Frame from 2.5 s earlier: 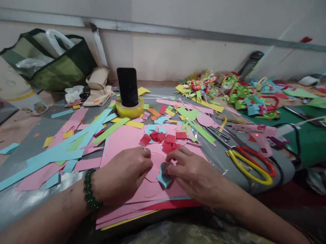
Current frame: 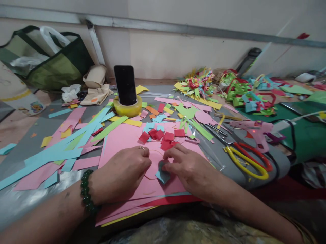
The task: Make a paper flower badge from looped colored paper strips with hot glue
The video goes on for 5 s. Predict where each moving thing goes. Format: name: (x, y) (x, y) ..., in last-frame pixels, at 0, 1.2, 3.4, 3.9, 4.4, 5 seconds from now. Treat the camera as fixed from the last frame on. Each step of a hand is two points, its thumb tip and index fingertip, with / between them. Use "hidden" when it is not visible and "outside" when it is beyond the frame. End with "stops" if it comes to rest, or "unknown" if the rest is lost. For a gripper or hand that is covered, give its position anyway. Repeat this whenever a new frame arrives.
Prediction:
blue paper loop: (164, 167) (161, 177) stops
right hand: (173, 165)/(162, 169) (249, 135)/(249, 138) unknown

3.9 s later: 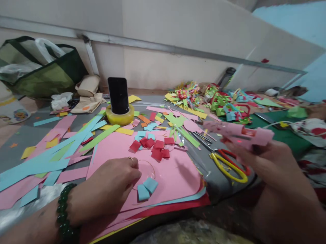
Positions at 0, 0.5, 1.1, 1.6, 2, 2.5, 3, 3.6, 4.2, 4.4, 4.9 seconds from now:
blue paper loop: hidden hidden hidden (156, 126) (163, 133) (152, 170) (150, 174) stops

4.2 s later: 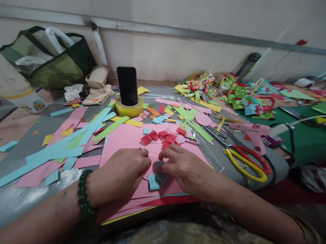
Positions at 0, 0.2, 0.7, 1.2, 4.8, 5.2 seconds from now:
pink hot glue gun: (254, 134) (254, 134) (254, 134) (254, 134) (274, 131) (257, 132)
blue paper loop: (161, 178) (161, 178) (161, 178) (152, 177) (146, 176) (146, 176)
blue paper loop: (160, 167) (161, 167) (159, 167) (159, 171) (156, 173) (156, 173)
left hand: (143, 169)/(142, 175) (143, 169)/(142, 176) (143, 168)/(142, 175) (145, 170)/(148, 174) (142, 165)/(145, 177) (143, 165)/(143, 176)
right hand: (167, 166)/(156, 170) (172, 162)/(160, 168) (170, 166)/(159, 170) (177, 172)/(160, 166) (252, 131)/(264, 141) (267, 127)/(280, 127)

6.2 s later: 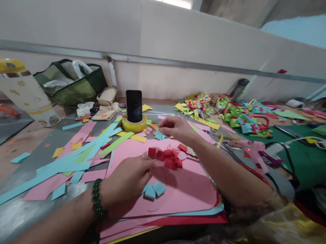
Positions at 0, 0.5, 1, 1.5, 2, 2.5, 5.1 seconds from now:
blue paper loop: (159, 134) (158, 171) (162, 179) (161, 180) stops
left hand: (151, 169)/(152, 174) (159, 164)/(156, 173) (145, 177)/(149, 186) (146, 177)/(150, 185) (146, 176)/(150, 185) (147, 177)/(149, 186) (148, 182)/(145, 191)
right hand: (159, 130)/(158, 131) (164, 174)/(153, 168) (167, 182)/(161, 179) (165, 185)/(161, 186) (173, 181)/(161, 183) (170, 179)/(158, 182) unknown

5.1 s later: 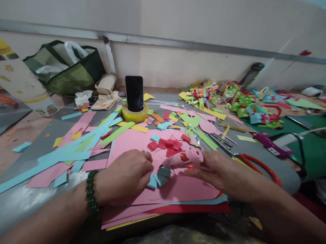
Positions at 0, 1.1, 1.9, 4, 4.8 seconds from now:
pink hot glue gun: hidden (185, 158) (193, 146) (183, 156) (188, 164)

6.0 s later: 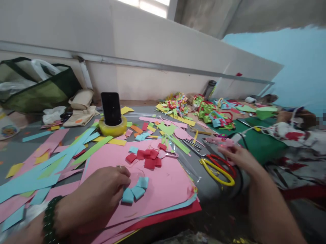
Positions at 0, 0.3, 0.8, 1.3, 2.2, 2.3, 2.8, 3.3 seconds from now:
pink hot glue gun: (224, 143) (222, 144) (217, 145) stops
blue paper loop: (133, 150) (133, 150) (134, 142) (134, 137) (139, 170) (138, 174) (141, 174) (139, 172)
left hand: (122, 184)/(127, 195) (121, 185)/(122, 196) (120, 186)/(120, 195) (129, 174)/(128, 180) (127, 176)/(130, 176) (123, 179)/(128, 179) (125, 177)/(126, 183) (127, 176)/(124, 185)
right hand: (222, 146)/(231, 150) (199, 148)/(196, 145) (131, 150)/(131, 146) (131, 136)/(134, 137) (139, 171)/(139, 169) (140, 175)/(139, 174) (143, 173)/(141, 174) (146, 168)/(137, 173)

